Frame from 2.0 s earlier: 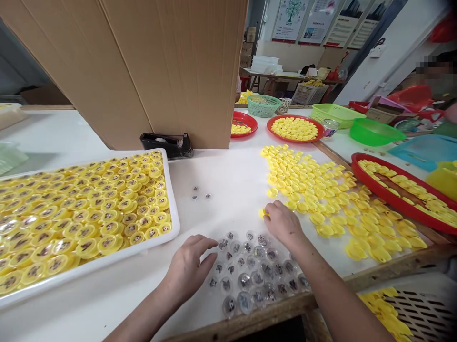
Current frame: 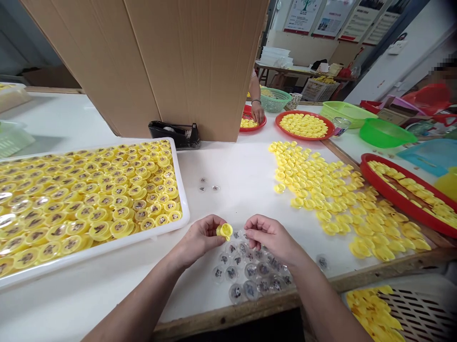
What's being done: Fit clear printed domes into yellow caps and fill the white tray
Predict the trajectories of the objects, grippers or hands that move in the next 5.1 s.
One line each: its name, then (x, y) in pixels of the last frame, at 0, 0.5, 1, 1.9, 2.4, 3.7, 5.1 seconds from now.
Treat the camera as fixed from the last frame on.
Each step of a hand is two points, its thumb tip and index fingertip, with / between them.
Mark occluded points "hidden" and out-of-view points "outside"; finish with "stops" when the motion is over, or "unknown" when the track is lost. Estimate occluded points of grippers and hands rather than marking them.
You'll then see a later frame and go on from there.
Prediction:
yellow plastic cap: (225, 231) (228, 235) (230, 241) (228, 238) (227, 242) (229, 231) hidden
clear printed dome: (241, 234) (231, 232) (233, 238) (232, 238) (230, 242) (229, 228) hidden
left hand: (229, 239)/(227, 230) (227, 229)/(232, 229) (231, 231)/(234, 233) (229, 231)/(236, 232) (228, 230)/(233, 240) (233, 242)/(231, 220) (160, 198)/(162, 188)
right hand: (245, 231)/(246, 232) (233, 227)/(232, 224) (235, 246)/(228, 237) (240, 240)/(228, 233) (237, 243)/(225, 236) (235, 228)/(235, 231) (224, 239)/(223, 240)

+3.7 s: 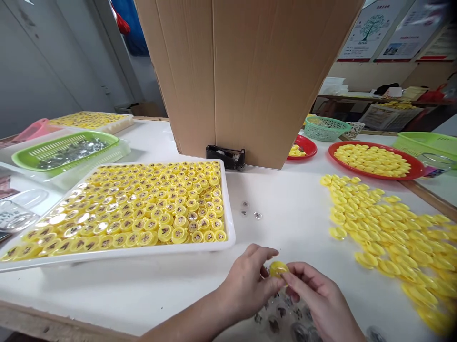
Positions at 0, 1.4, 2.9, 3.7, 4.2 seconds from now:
bunch of yellow caps: (400, 242) (400, 242) (400, 242) (400, 242) outside
left hand: (284, 287)/(280, 258) (214, 216)/(215, 206) (394, 241)/(394, 229) (399, 245)/(397, 232) (398, 250)/(397, 236)
right hand: (287, 270)/(284, 273) (266, 277)/(265, 278) unknown

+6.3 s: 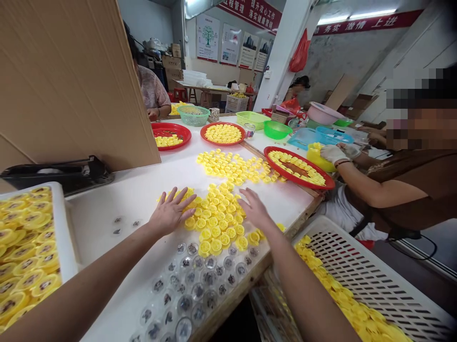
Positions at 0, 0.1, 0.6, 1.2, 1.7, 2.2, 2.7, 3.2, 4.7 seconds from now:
yellow plastic cap: (281, 228) (281, 228) (275, 222) (116, 291) (118, 287) (100, 300) (103, 314) (96, 319) (115, 304)
clear printed dome: hidden hidden hidden (176, 250) (170, 255) (117, 290) (132, 297) (128, 303) (135, 290)
left hand: (193, 210)/(195, 196) (189, 212)/(190, 196) (161, 269)/(165, 252) (125, 278)/(136, 269) (126, 279)/(135, 270) (123, 278)/(132, 279) (127, 292)/(141, 295) (119, 292)/(134, 300) (141, 302)/(137, 297)
right hand: (243, 202)/(241, 193) (265, 211)/(259, 203) (275, 222)/(273, 216) (175, 250)/(175, 248) (172, 252)/(172, 257) (130, 291)/(111, 289) (139, 301)/(115, 306) (135, 305)/(110, 305) unknown

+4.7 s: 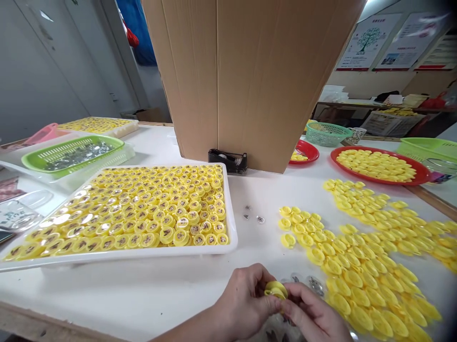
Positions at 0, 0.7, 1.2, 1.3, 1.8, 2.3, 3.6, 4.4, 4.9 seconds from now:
yellow plastic cap: (276, 291) (214, 189) hidden hidden hidden hidden hidden hidden hidden
yellow plastic cap: (288, 240) (288, 240) (288, 240) (288, 240) (288, 240) (287, 242) (274, 270) (280, 276) (281, 276)
clear printed dome: hidden hidden hidden hidden hidden hidden (278, 269) (284, 276) (286, 278)
left hand: (286, 307)/(276, 295) (216, 192)/(213, 190) (214, 191)/(215, 189) (213, 190)/(214, 187) (217, 189)/(215, 184) (265, 290)/(268, 289) (273, 259)/(281, 261) (278, 268)/(280, 264) (281, 271)/(284, 267)

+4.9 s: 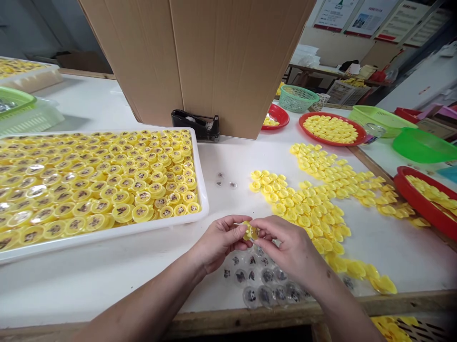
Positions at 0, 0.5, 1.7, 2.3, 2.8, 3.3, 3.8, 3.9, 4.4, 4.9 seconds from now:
yellow plastic cap: (249, 231) (250, 232) (245, 227) (181, 156) hidden hidden hidden hidden hidden hidden
clear printed dome: (253, 232) (255, 233) (247, 224) hidden hidden hidden hidden hidden hidden hidden
yellow plastic cap: (254, 187) (254, 187) (254, 187) (254, 187) (254, 187) (246, 204) (233, 226) (233, 226) (235, 226) (241, 232)
clear printed dome: hidden hidden hidden hidden hidden hidden hidden (255, 233) (239, 226) (245, 233)
left hand: (250, 227)/(252, 222) (250, 227)/(254, 225) (254, 228)/(249, 227) (188, 157)/(182, 157) (190, 159)/(188, 155) (230, 221)/(236, 223) (230, 223)/(231, 218) (230, 223)/(231, 218) (234, 224)/(237, 218) (241, 232)/(242, 222)
right hand: (260, 238)/(248, 227) (258, 238)/(249, 229) (251, 228)/(248, 226) (259, 225)/(254, 217) (266, 195)/(261, 189) (247, 208)/(246, 201) (259, 234)/(258, 237) (260, 233)/(258, 237) (242, 233)/(234, 225) (250, 240)/(240, 228)

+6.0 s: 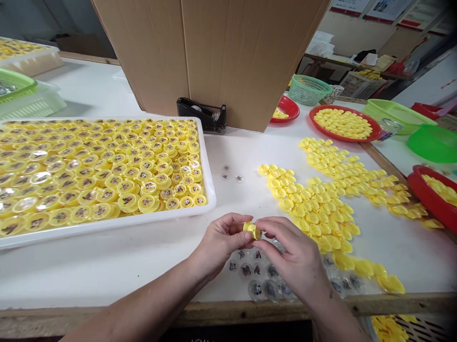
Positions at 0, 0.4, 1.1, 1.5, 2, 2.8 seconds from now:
yellow plastic cap: (251, 231) (252, 233) (254, 234) (249, 235) (253, 234) (182, 153)
left hand: (256, 234)/(252, 221) (260, 237)/(256, 224) (260, 240)/(258, 229) (255, 240)/(255, 226) (261, 242)/(256, 230) (186, 154)/(182, 151)
right hand: (260, 237)/(254, 227) (261, 239)/(255, 233) (264, 243)/(259, 231) (261, 240)/(252, 232) (257, 240)/(255, 233) (278, 232)/(272, 218)

